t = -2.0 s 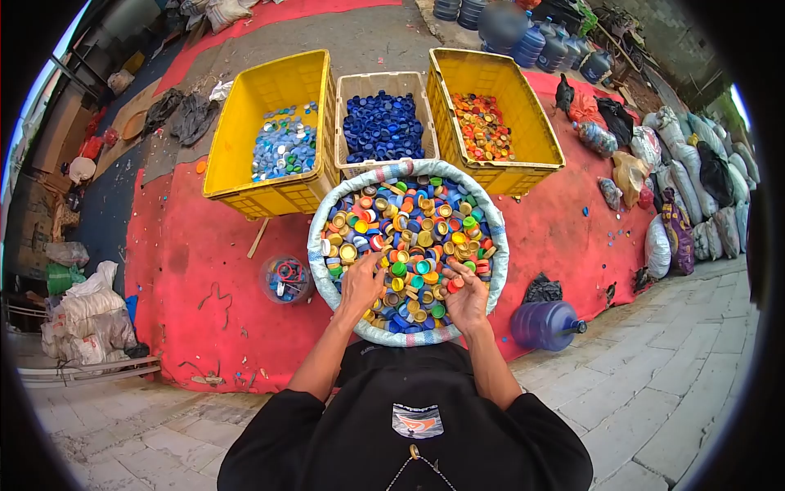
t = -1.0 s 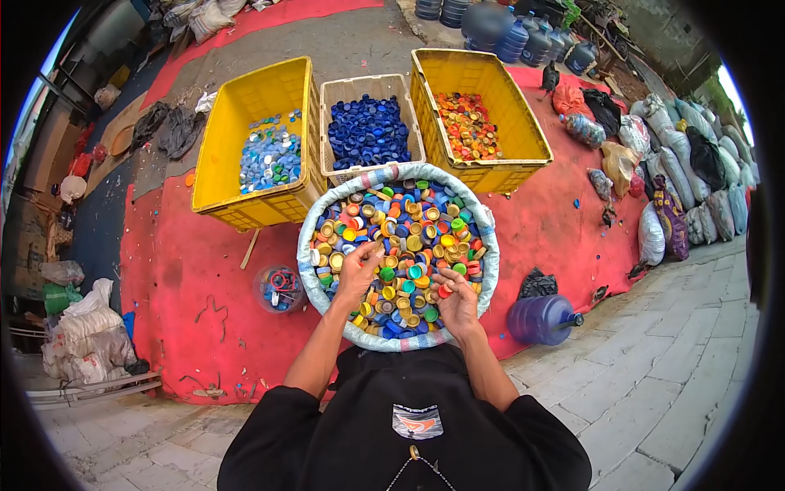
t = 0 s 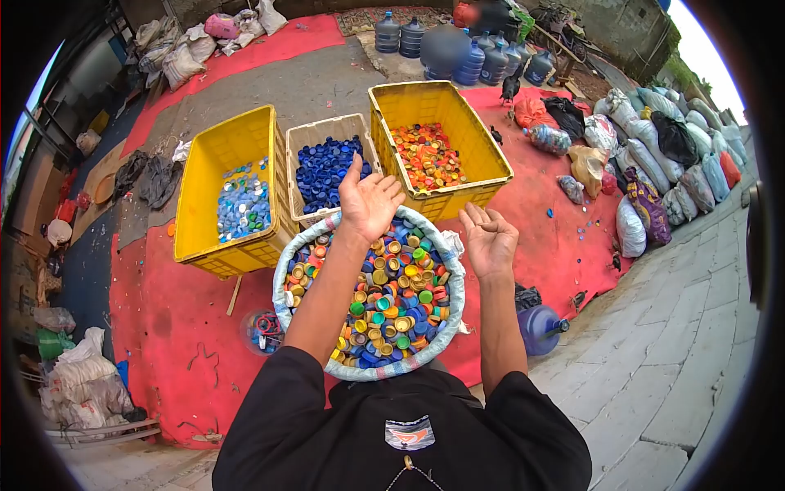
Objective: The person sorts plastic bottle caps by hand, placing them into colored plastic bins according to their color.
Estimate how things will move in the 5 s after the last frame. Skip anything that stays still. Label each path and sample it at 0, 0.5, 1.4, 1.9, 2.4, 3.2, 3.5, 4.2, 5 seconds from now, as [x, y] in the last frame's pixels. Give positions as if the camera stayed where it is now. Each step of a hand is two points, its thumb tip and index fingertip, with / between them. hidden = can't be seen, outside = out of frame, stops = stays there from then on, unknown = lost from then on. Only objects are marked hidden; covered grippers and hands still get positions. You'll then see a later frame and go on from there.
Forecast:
green bottle cap: [357, 308] [357, 308] [357, 308] [357, 308] [357, 308] [347, 308] [306, 324] [296, 343] hidden
green bottle caps: [426, 297] [426, 297] [422, 297] [434, 310] [417, 323] [409, 327] hidden hidden [437, 314]
left hand: [356, 155]/[384, 178] [309, 292]/[319, 297] [322, 313]/[330, 322] [344, 316]/[348, 296] [346, 314]/[356, 300] [352, 313]/[350, 304] [295, 315]/[302, 314] [285, 326]/[289, 329] [411, 273]/[406, 256]
right hand: [484, 226]/[484, 206] [443, 305]/[441, 291] [417, 300]/[429, 290] [446, 304]/[435, 298] [424, 315]/[417, 308] [405, 312]/[404, 311] [369, 319]/[376, 307] [353, 318]/[355, 299] [449, 303]/[432, 298]

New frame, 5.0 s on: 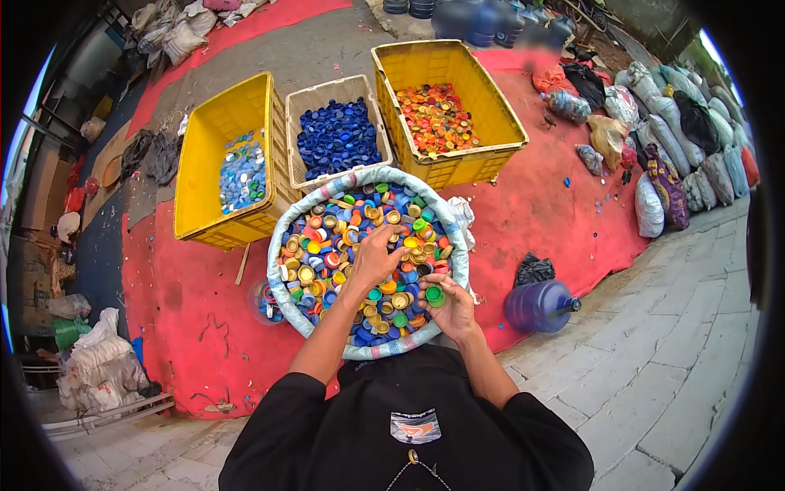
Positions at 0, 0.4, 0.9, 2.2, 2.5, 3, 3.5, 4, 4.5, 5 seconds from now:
green bottle cap: hidden hidden [366, 262] [291, 306] [282, 302] [209, 222] hidden hidden hidden hidden
green bottle caps: [434, 295] [465, 287] hidden [345, 220] [316, 264] [219, 202] hidden hidden hidden hidden
light green bottle cap: [420, 226] [422, 226] [373, 242] [292, 288] [282, 287] hidden hidden hidden hidden hidden
left hand: [407, 248]/[402, 229] [422, 234]/[427, 215] [365, 240]/[375, 231] [272, 292]/[286, 277] [262, 291]/[274, 276] [179, 231]/[210, 208] [231, 282]/[244, 274] [291, 300]/[274, 289] [299, 295]/[279, 286] [304, 294]/[281, 283]
right hand: [447, 283]/[430, 277] [476, 275]/[460, 269] [434, 242]/[435, 242] [346, 206]/[341, 208] [321, 250]/[309, 250] [249, 214]/[245, 204] [339, 270]/[341, 245] [362, 282]/[357, 268] [370, 292]/[364, 277] [377, 289]/[371, 273]

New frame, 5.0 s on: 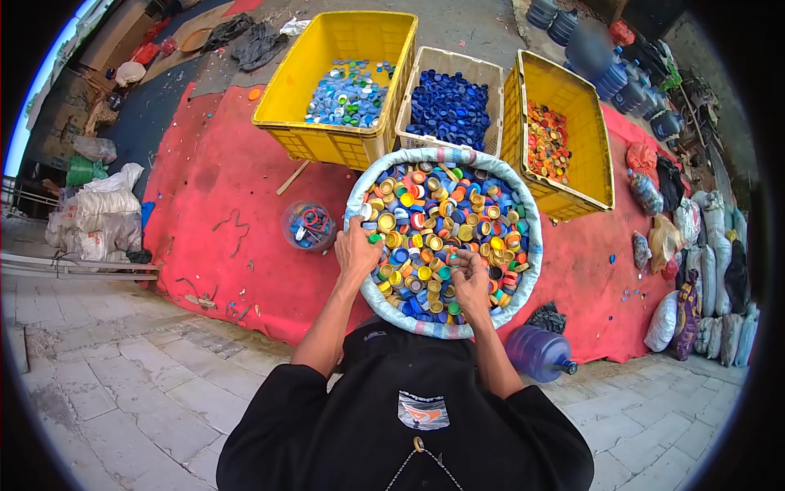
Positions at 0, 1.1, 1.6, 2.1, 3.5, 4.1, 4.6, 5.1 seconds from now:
green bottle caps: [374, 238] hidden hidden hidden [398, 263] [409, 270] [415, 272] [409, 263]
green bottle caps: hidden hidden [450, 244] [464, 283] hidden hidden hidden [473, 269]
left hand: [380, 241]/[362, 219] [367, 273]/[362, 270] [379, 285]/[367, 259] [382, 280]/[385, 258] [390, 247]/[405, 239] [411, 250]/[417, 246] [419, 259]/[428, 249] [410, 252]/[420, 237]
right hand: [456, 271]/[456, 253] [376, 236]/[364, 226] [456, 240]/[452, 222] [471, 281]/[469, 263] [472, 283]/[475, 272] [467, 304]/[474, 292] [459, 308]/[466, 300] [472, 254]/[472, 253]

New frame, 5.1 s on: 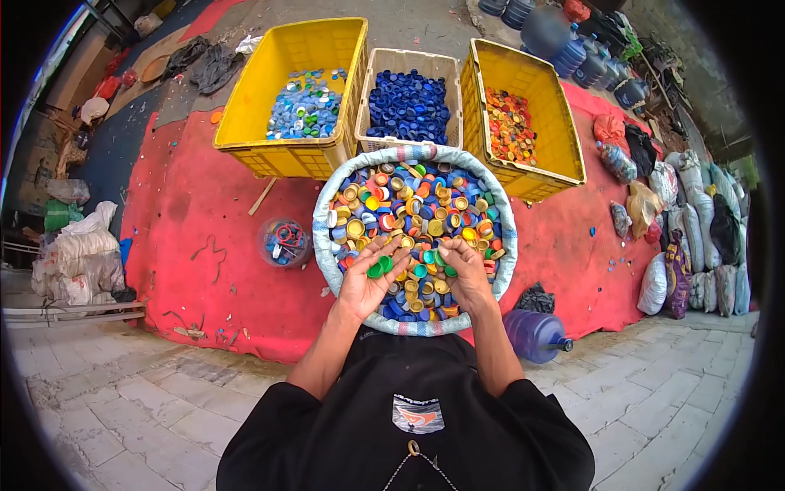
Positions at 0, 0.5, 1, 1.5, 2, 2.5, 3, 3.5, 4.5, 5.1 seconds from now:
green bottle caps: [380, 266] [345, 254] [298, 207] [281, 114] hidden hidden hidden hidden hidden hidden
green bottle caps: [445, 264] [397, 233] [331, 195] [302, 110] hidden hidden hidden hidden hidden hidden
dark green bottle cap: hidden hidden hidden hidden hidden hidden hidden hidden [490, 198] [433, 229]
left hand: [379, 256]/[388, 239] [343, 245]/[348, 227] [295, 207]/[297, 186] [249, 106]/[280, 102] [297, 155]/[314, 149] [412, 228]/[416, 225] [411, 250]/[416, 245] [419, 253]/[423, 247] [493, 206]/[489, 180] [425, 214]/[436, 211]
right hand: [442, 248]/[442, 247] [409, 251]/[392, 214] [333, 209]/[329, 181] [301, 120]/[303, 114] [349, 192]/[354, 173] [478, 240]/[484, 239] [495, 218]/[501, 210] [491, 227]/[499, 222] [516, 286]/[510, 287] [493, 252]/[498, 250]

